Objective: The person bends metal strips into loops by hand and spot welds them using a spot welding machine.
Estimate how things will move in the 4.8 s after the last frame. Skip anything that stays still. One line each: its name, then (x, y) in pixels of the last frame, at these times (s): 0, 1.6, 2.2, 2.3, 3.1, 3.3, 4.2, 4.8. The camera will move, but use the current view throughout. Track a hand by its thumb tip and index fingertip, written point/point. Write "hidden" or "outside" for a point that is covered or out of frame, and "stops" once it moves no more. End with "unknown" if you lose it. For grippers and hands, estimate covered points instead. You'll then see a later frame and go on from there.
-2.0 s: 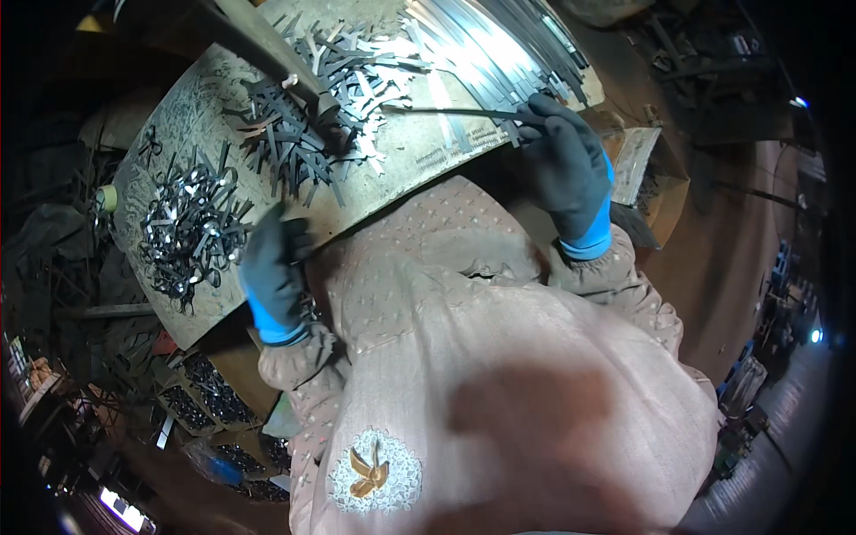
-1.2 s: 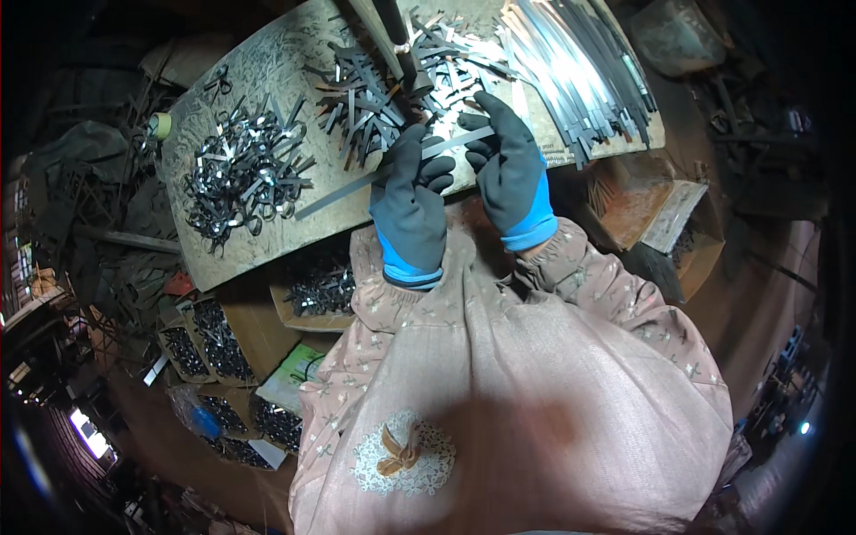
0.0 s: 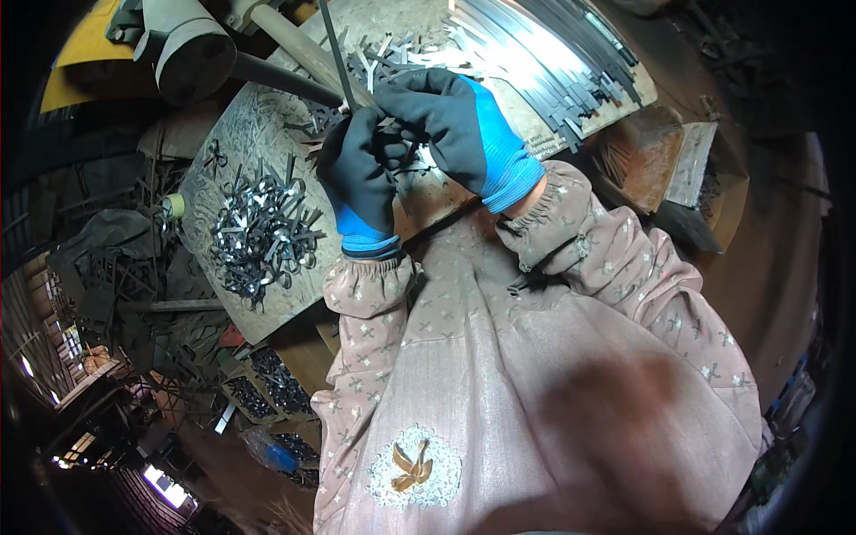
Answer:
long flat metal strip: (350, 102) (395, 146) (409, 153) (416, 152) (426, 162) (417, 158) (383, 148) (363, 116)
left hand: (386, 130)/(388, 113) (438, 185)/(408, 146) (435, 172)/(412, 175) (434, 175)/(414, 176) (440, 200)/(427, 205) (434, 195)/(419, 201) (364, 160)/(348, 135) (326, 109)/(323, 76)
right hand: (391, 97)/(380, 92) (416, 113)/(400, 102) (437, 136)/(407, 122) (442, 133)/(407, 121) (448, 141)/(417, 126) (435, 131)/(400, 123) (401, 121)/(393, 105) (379, 109)/(381, 108)

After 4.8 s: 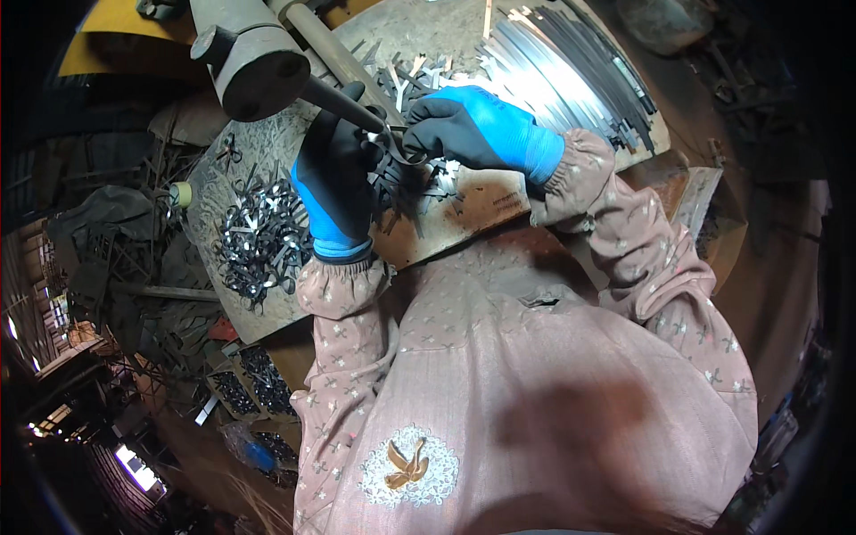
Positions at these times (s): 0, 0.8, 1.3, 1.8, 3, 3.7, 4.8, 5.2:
long flat metal strip: (396, 142) (392, 140) (422, 189) (439, 262) (396, 255) (400, 245) (432, 206) (426, 196)
V-shaped metal ribbon tail: hidden hidden hidden hidden (472, 174) (506, 170) (448, 235) (444, 223)
left hand: (361, 130)/(362, 96) (343, 124)/(348, 100) (387, 233)/(399, 193) (412, 287)/(416, 264) (384, 283)/(389, 265) (396, 277)/(399, 258) (410, 260)/(420, 231) (408, 249)/(413, 213)
right hand: (413, 138)/(412, 135) (405, 150)/(397, 142) (442, 206)/(423, 181) (466, 248)/(456, 252) (507, 201)/(494, 196) (519, 169)/(525, 160) (447, 259)/(447, 259) (446, 248)/(448, 249)

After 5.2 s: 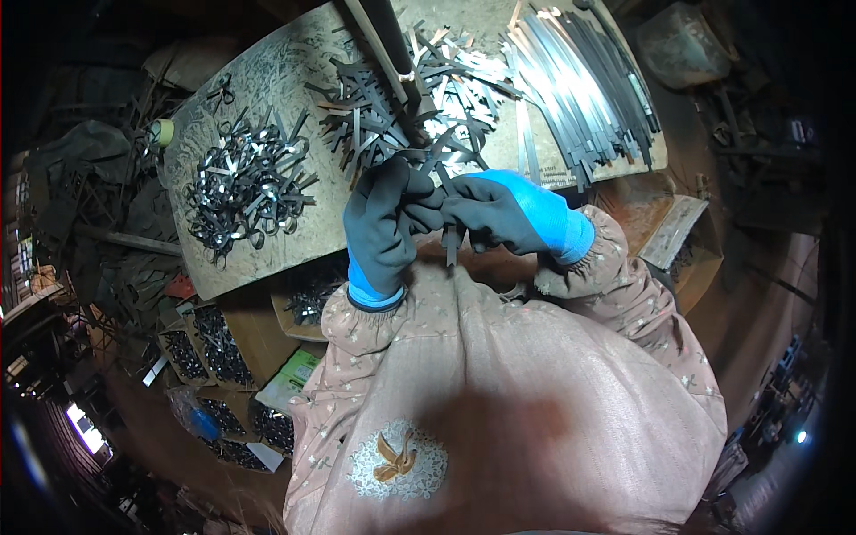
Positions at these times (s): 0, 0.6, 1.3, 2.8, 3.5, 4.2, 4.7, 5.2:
long flat metal strip: (433, 154) (424, 123) (409, 90) (445, 188) (413, 120) (392, 91) (252, 179) hidden
V-shaped metal ribbon tail: (447, 185) (435, 159) (417, 127) (435, 147) (408, 145) (385, 120) (257, 191) hidden
left hand: (403, 206)/(417, 168) (390, 174)/(407, 137) (384, 99)/(391, 92) (420, 169)/(422, 173) (387, 107)/(394, 99) (381, 86)/(375, 76) (234, 181)/(220, 155) (316, 221)/(315, 197)
right hand: (445, 211)/(444, 215) (428, 180)/(431, 192) (410, 125)/(398, 137) (502, 124)/(468, 93) (431, 154)/(406, 147) (414, 135)/(392, 109) (570, 138)/(558, 133) (536, 205)/(517, 175)

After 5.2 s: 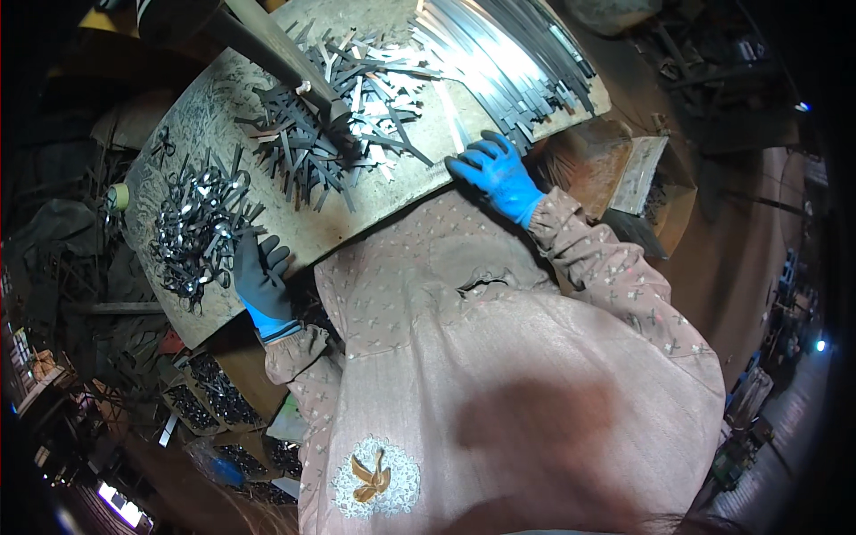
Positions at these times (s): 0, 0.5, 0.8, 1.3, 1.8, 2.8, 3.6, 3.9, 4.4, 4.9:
long flat metal strip: (452, 120) (497, 102) (339, 207) (295, 225) (311, 109) (307, 77) (347, 93) (346, 103) (250, 205) (227, 242)
left hand: (267, 250)/(261, 227) (303, 222)/(298, 203) (400, 190)/(380, 147) (365, 201)/(361, 150) (341, 122)/(352, 102) (342, 127)/(337, 104) (341, 143)/(348, 127) (372, 133)/(350, 117) (372, 160)/(346, 164) (376, 175)/(346, 176)
right hand: (480, 180)/(452, 155) (584, 120)/(581, 98) (485, 163)/(473, 133) (432, 148)/(410, 101) (366, 95)/(363, 83) (348, 103)/(331, 91) (357, 95)/(321, 71) (358, 79)/(344, 71) (361, 125)/(342, 99) (374, 131)/(340, 110)

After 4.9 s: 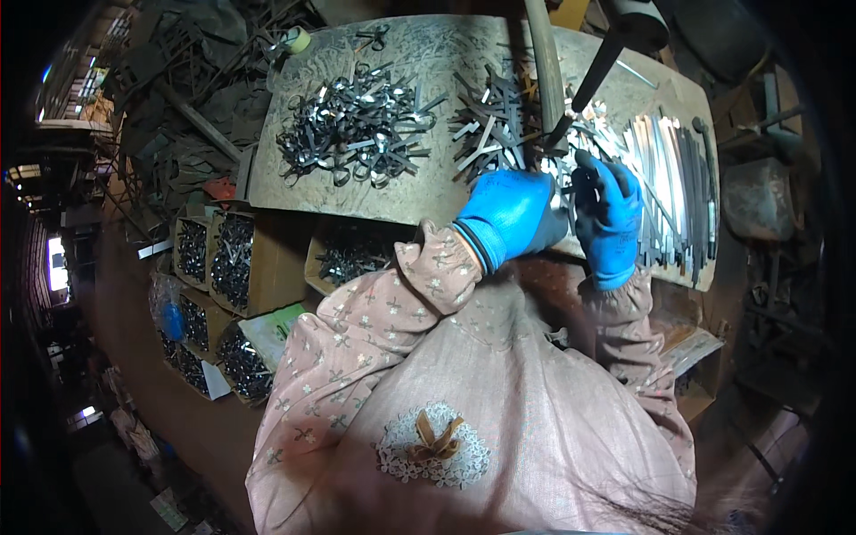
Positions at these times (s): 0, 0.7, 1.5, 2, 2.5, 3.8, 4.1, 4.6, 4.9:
long flat metal strip: (563, 181) (551, 195) (560, 128) (559, 128) (564, 126) (508, 224) (504, 196) (532, 170) (513, 173)
V-shaped metal ribbon tail: (570, 206) (570, 206) (570, 206) (570, 206) (570, 206) (573, 210) (573, 226) (558, 214) (556, 209)
left hand: (562, 214)/(536, 195) (552, 216)/(522, 200) (544, 124)/(558, 97) (560, 101)/(569, 82) (567, 104)/(569, 78) (478, 226)/(487, 226) (465, 221)/(490, 197) (521, 190)/(517, 179) (492, 201)/(509, 172)
right hand: (583, 184)/(584, 154) (583, 185)/(588, 143) (595, 143)/(604, 131) (584, 158)/(566, 138) (572, 144)/(562, 132) (567, 221)/(579, 218) (579, 249)/(583, 239) (574, 214)/(566, 193) (560, 218)/(553, 191)

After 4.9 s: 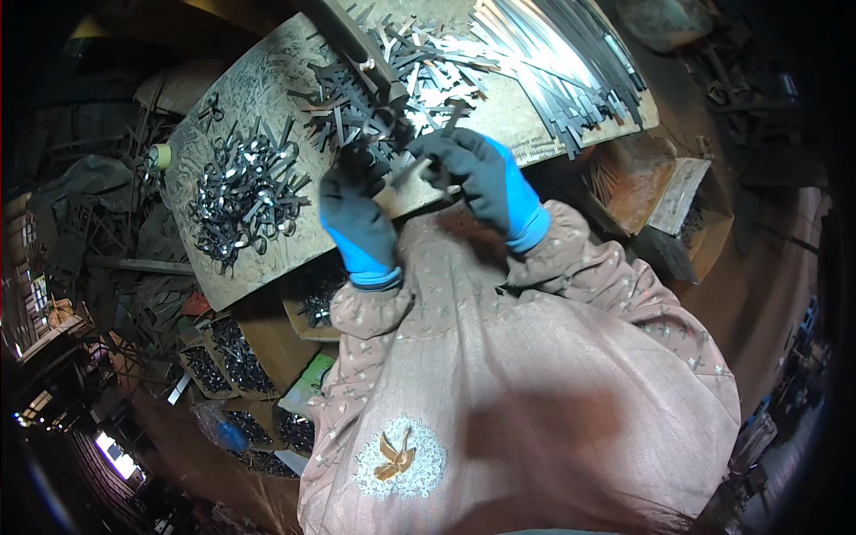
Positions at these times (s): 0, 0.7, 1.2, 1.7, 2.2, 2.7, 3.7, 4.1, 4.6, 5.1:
long flat metal strip: (366, 152) (407, 130) (396, 100) (375, 75) (375, 76) (390, 112) (421, 151) (411, 135) (370, 85) (359, 79)
V-shaped metal ribbon tail: (420, 159) (421, 164) (413, 142) (390, 112) (391, 115) (405, 155) (415, 118) (399, 155) (369, 118) (351, 118)
left hand: (365, 191)/(361, 155) (371, 187)/(388, 138) (370, 153)/(377, 118) (318, 92)/(345, 74) (349, 100)/(357, 81) (370, 141)/(370, 108) (389, 139)/(396, 135) (375, 118)/(379, 106) (346, 78)/(349, 72) (334, 80)/(335, 65)
right hand: (438, 160)/(415, 141) (448, 196)/(403, 175) (429, 165)/(394, 136) (423, 129)/(370, 115) (425, 133)/(372, 119) (427, 145)/(407, 134) (470, 101)/(438, 77) (433, 182)/(401, 160) (393, 129)/(369, 125) (383, 105)/(360, 98)

